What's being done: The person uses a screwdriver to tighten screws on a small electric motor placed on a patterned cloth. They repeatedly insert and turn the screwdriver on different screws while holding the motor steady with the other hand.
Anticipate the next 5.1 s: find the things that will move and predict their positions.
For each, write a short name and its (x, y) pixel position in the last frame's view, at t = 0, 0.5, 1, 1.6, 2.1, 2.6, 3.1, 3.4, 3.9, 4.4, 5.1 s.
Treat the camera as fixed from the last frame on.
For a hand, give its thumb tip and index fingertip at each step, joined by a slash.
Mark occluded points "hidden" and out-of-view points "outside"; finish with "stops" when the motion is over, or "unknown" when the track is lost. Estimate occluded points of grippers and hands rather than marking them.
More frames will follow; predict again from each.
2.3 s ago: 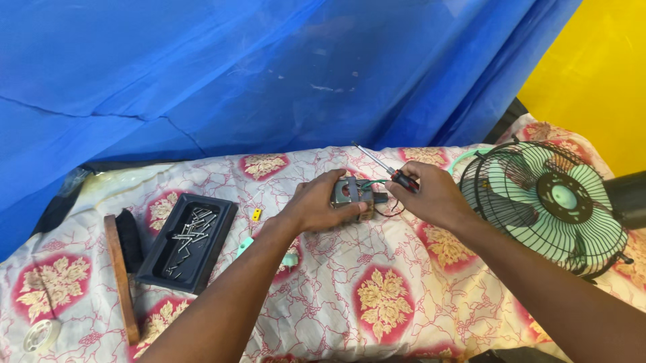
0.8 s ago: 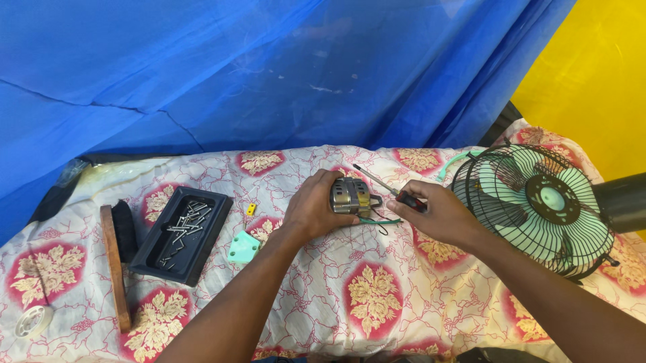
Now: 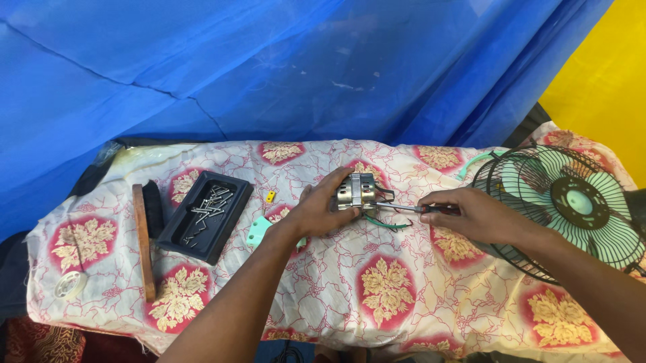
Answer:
screwdriver with red and black handle: (417, 209) (409, 212) (414, 207) (413, 206) (414, 200) stops
left hand: (357, 215)/(347, 168) (367, 214)/(352, 166) (367, 215)/(353, 170) (368, 212)/(354, 167) (370, 212)/(354, 163) (356, 212)/(355, 164) (355, 211)/(355, 163) (354, 209)/(354, 163) stops
right hand: (423, 220)/(422, 216) (417, 211)/(422, 226) (418, 217)/(411, 213) (420, 217)/(405, 208) (428, 210)/(431, 198) (432, 207)/(426, 193) (427, 207)/(440, 188) (431, 207)/(423, 190) (423, 211)/(433, 191) (428, 202)/(441, 189) (430, 206)/(446, 192)

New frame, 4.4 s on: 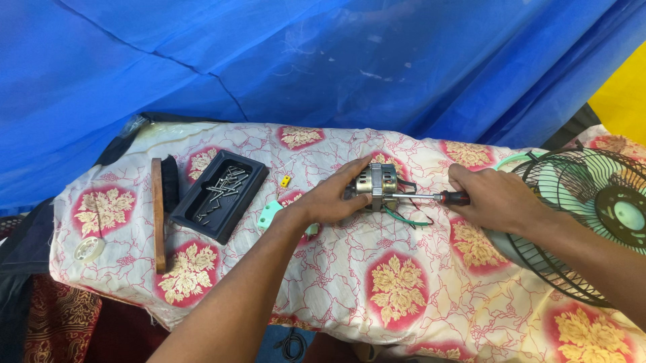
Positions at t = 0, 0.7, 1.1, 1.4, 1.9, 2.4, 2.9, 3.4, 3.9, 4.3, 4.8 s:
small metal electric motor: (376, 186) (377, 187) (374, 186) (373, 186) stops
screwdriver with red and black handle: (434, 197) (436, 200) (433, 196) (434, 199) (426, 200) (425, 210) (423, 210) (423, 207) (425, 210) stops
left hand: (369, 200)/(371, 154) (366, 200)/(372, 155) (366, 201)/(370, 156) (364, 199)/(371, 157) (356, 200)/(365, 161) (355, 204)/(364, 165) (355, 203)/(366, 162) (354, 202)/(367, 161) (351, 202)/(363, 166) (353, 202)/(365, 167) (359, 201)/(368, 162)
right hand: (448, 204)/(463, 191) (449, 209)/(469, 194) (460, 209)/(461, 195) (451, 209)/(468, 195) (438, 215)/(446, 208) (436, 224)/(451, 207) (437, 225)/(449, 212) (434, 223)/(435, 210) (434, 224)/(446, 209) (438, 226)/(443, 215) (439, 223)/(438, 205)

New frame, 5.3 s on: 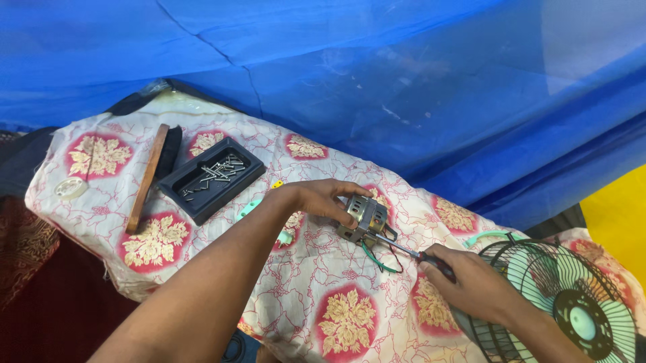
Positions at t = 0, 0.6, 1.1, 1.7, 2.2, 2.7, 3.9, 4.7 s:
right hand: (423, 266)/(426, 265) (417, 272)/(427, 271) (409, 273)/(431, 282) (414, 274)/(434, 266) (419, 263)/(432, 273) (420, 273)/(433, 256) (423, 264)/(428, 250) (420, 266)/(428, 257)

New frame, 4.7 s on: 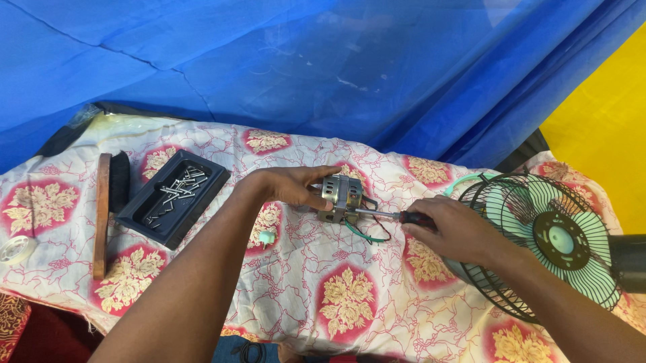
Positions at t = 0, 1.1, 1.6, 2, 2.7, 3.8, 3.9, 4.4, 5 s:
right hand: (404, 229)/(409, 219) (398, 235)/(419, 227) (393, 229)/(412, 221) (402, 226)/(404, 207) (406, 229)/(415, 216) (401, 233)/(413, 214) (407, 234)/(425, 218) (408, 234)/(413, 217) (407, 235)/(408, 221)

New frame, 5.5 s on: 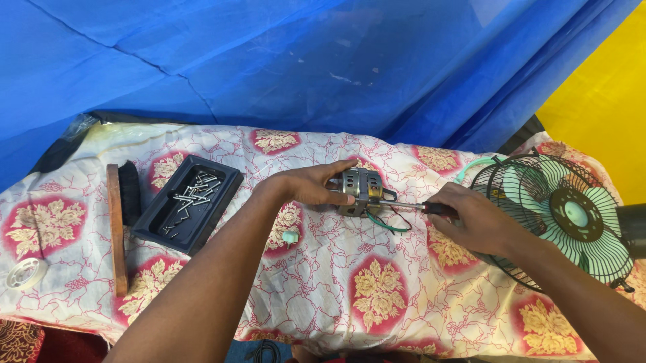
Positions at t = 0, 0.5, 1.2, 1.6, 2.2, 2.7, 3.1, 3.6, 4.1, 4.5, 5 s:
screwdriver with red and black handle: (419, 207) (420, 206) (419, 207) (419, 204) (419, 206) (416, 204) (419, 199) (416, 202) (425, 199) (386, 184) (391, 191)
right hand: (428, 221)/(426, 207) (427, 221)/(427, 202) (425, 224)/(428, 203) (432, 215)/(444, 198) (427, 216)/(442, 199) (423, 220)/(434, 204) (421, 211)/(435, 196) (426, 208)/(440, 196) (424, 210)/(443, 208) (376, 199)/(389, 205) (367, 203)/(381, 208)

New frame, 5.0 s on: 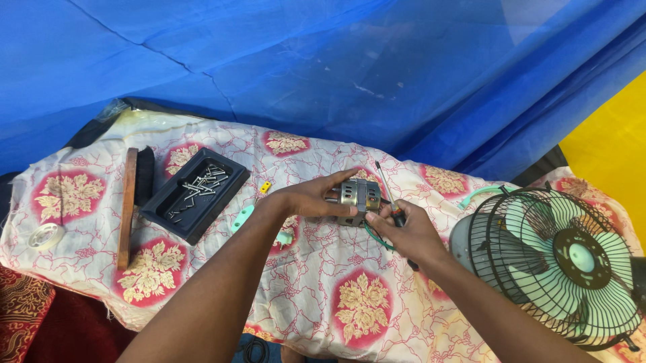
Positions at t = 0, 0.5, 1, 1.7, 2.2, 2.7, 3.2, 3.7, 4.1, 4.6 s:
screwdriver with red and black handle: (395, 210) (395, 206) (386, 201) (382, 212) (369, 197) (339, 188) (341, 186) (349, 187) (375, 184) (402, 210)
left hand: (355, 215)/(358, 167) (354, 212)/(356, 168) (347, 214)/(327, 195) (342, 208)/(337, 206) (348, 196)/(351, 190) (274, 176)/(274, 173) (210, 166)/(208, 163) (220, 171)/(216, 164) (298, 148)/(298, 148) (360, 218)/(348, 187)
right hand: (368, 218)/(383, 225) (370, 211)/(382, 218) (368, 215)/(374, 206) (377, 220)/(381, 210) (363, 207)/(368, 202) (333, 198)/(339, 197) (336, 194)/(343, 191) (344, 193)/(350, 190) (369, 191)/(378, 187) (404, 227)/(407, 209)

